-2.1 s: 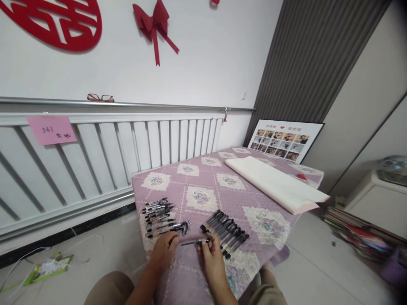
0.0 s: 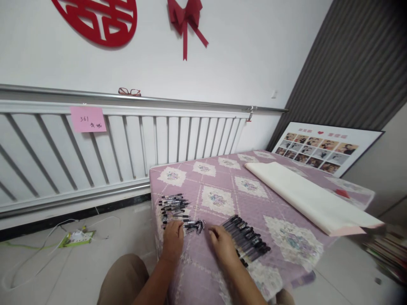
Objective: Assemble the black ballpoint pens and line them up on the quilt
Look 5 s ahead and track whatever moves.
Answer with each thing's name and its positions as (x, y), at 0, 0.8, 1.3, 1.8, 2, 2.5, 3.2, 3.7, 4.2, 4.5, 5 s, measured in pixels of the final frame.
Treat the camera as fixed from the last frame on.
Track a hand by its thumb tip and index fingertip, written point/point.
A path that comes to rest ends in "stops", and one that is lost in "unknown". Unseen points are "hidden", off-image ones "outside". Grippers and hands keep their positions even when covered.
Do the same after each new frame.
black ballpoint pen: hidden (180, 231) (182, 234) (185, 231) (187, 234) (190, 250) (191, 254) (192, 257) stops
left hand: (180, 227)/(184, 224) (183, 231)/(187, 226) (182, 229)/(185, 226) (185, 231)/(189, 227) (187, 235)/(192, 232) (191, 250)/(197, 247) (194, 252)/(198, 252) (196, 255)/(199, 255) stops
right hand: (210, 231)/(206, 230) (200, 232)/(196, 221) (206, 231)/(203, 222) (205, 233)/(202, 231) (206, 238)/(203, 231) (209, 245)/(206, 240) (208, 252)/(205, 249) (205, 257)/(202, 255) (205, 258)/(203, 255) (204, 257)/(202, 255) (203, 254)/(202, 261)

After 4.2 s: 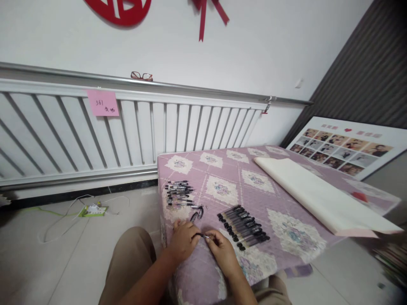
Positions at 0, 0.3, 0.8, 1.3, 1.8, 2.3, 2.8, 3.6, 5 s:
black ballpoint pen: (195, 234) (194, 234) (193, 234) (194, 233) (194, 234) (194, 233) (194, 234) (194, 234) (202, 229)
small silver pen tip: (207, 236) (206, 236) (206, 236) (206, 235) (206, 235) (205, 235) (205, 235) (205, 236) (215, 225)
right hand: (207, 237)/(205, 235) (206, 237)/(204, 235) (205, 234)/(203, 240) (205, 236)/(203, 236) (205, 235)/(203, 241) (204, 235)/(203, 234) (205, 236)/(203, 239) (204, 236)/(202, 236) (220, 231)/(214, 229)

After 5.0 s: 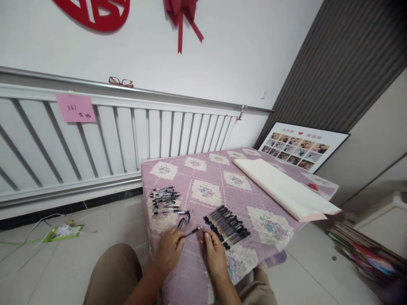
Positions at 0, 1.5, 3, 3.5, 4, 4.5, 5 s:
black ballpoint pen: (189, 234) (181, 228) (188, 231) (215, 228) (227, 220) hidden hidden
black and clear pen cap: (188, 218) (196, 223) (196, 225) (226, 222) (236, 213) hidden hidden
small silver pen tip: (201, 227) (192, 216) hidden hidden hidden hidden hidden
left hand: (183, 238)/(186, 239) (177, 233)/(181, 233) (182, 238)/(186, 238) (181, 235)/(185, 237) (180, 235)/(185, 237) (180, 233)/(185, 235) (174, 227)/(179, 226)
right hand: (206, 233)/(201, 232) (197, 220)/(200, 214) (195, 228)/(197, 217) (223, 221)/(227, 215) (233, 212)/(235, 208) (221, 209)/(221, 205) (193, 216)/(190, 214)

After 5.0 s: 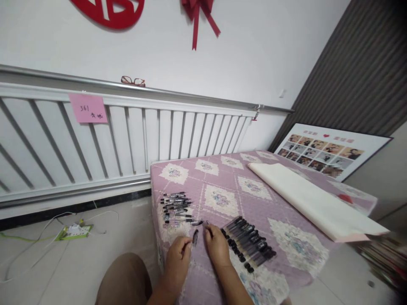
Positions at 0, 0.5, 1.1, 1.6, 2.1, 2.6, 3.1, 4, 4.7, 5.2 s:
small silver pen tip: hidden hidden hidden hidden hidden hidden (203, 218) (203, 220) (198, 221) (196, 223)
left hand: (188, 243)/(193, 242) (177, 224)/(182, 219) (180, 225)/(182, 224) (179, 224)/(182, 223) (181, 223)/(185, 220) (185, 220)/(188, 222) (185, 218)/(187, 221) (186, 221)/(187, 224) stops
right hand: (208, 230)/(204, 227) (205, 231)/(201, 228) (207, 228)/(203, 227) (208, 227)/(205, 222) (204, 221)/(200, 214) (203, 220)/(203, 217) (205, 218)/(204, 220) (204, 220)/(204, 220) (197, 220)/(197, 219) (195, 222)/(194, 223)

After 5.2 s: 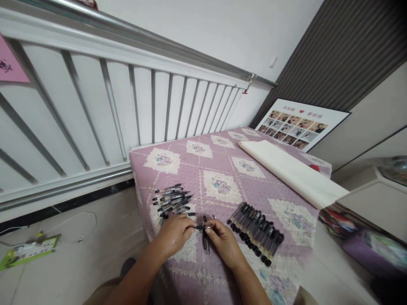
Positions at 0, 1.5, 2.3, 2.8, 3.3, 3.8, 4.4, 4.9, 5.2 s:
black ballpoint pen: (195, 227) (193, 227) (194, 227) (193, 227) (189, 217) (191, 219) (201, 224) stops
black and clear pen cap: (204, 223) (204, 223) (204, 223) (204, 223) (204, 223) (212, 217) (215, 220) (208, 223) (209, 223)
small silver pen tip: (207, 228) hidden hidden (206, 227) (201, 212) (203, 215) hidden hidden hidden
left hand: (192, 227)/(194, 230) (193, 228)/(196, 230) (193, 229)/(196, 230) (193, 229)/(196, 230) (189, 219)/(193, 216) (191, 220)/(196, 219) (194, 228)/(198, 228) (195, 228)/(197, 229) (201, 232)/(204, 226)
right hand: (206, 227)/(204, 227) (208, 225)/(206, 229) (207, 226)/(205, 230) (207, 226)/(205, 225) (209, 218)/(208, 217) (210, 217)/(209, 213) (217, 220)/(219, 215) (209, 224)/(207, 219) (211, 223)/(210, 216)

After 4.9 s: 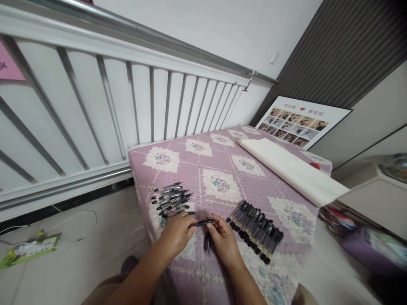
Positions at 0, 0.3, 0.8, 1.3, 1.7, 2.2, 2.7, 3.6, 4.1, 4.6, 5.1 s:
black ballpoint pen: (199, 224) (202, 225) (266, 229) (261, 227) hidden hidden hidden hidden hidden hidden hidden
black ballpoint pen: (183, 213) (183, 213) (183, 213) (183, 213) (183, 214) (184, 215) (193, 220) (196, 221) (197, 224) stops
black and clear pen cap: (207, 221) (209, 221) (276, 220) (270, 218) hidden hidden hidden hidden hidden hidden hidden
small silver pen tip: (213, 216) (213, 216) (213, 216) (213, 216) (213, 216) (212, 217) (214, 219) (207, 224) (207, 225) (209, 226) hidden
left hand: (194, 226)/(196, 227) (200, 231)/(204, 224) (183, 208)/(186, 206) (174, 202)/(178, 201) (185, 212)/(187, 212) (188, 216)/(188, 218) (194, 221)/(197, 221) (195, 222)/(200, 223) (197, 224)/(201, 225) (197, 224)/(202, 224) unknown
right hand: (208, 223)/(207, 218) (210, 221)/(209, 215) (274, 215)/(275, 212) (268, 213)/(269, 212) (230, 216)/(227, 219) (213, 218)/(209, 219) (214, 221)/(212, 217) (208, 225)/(206, 221) (208, 226)/(204, 226) stops

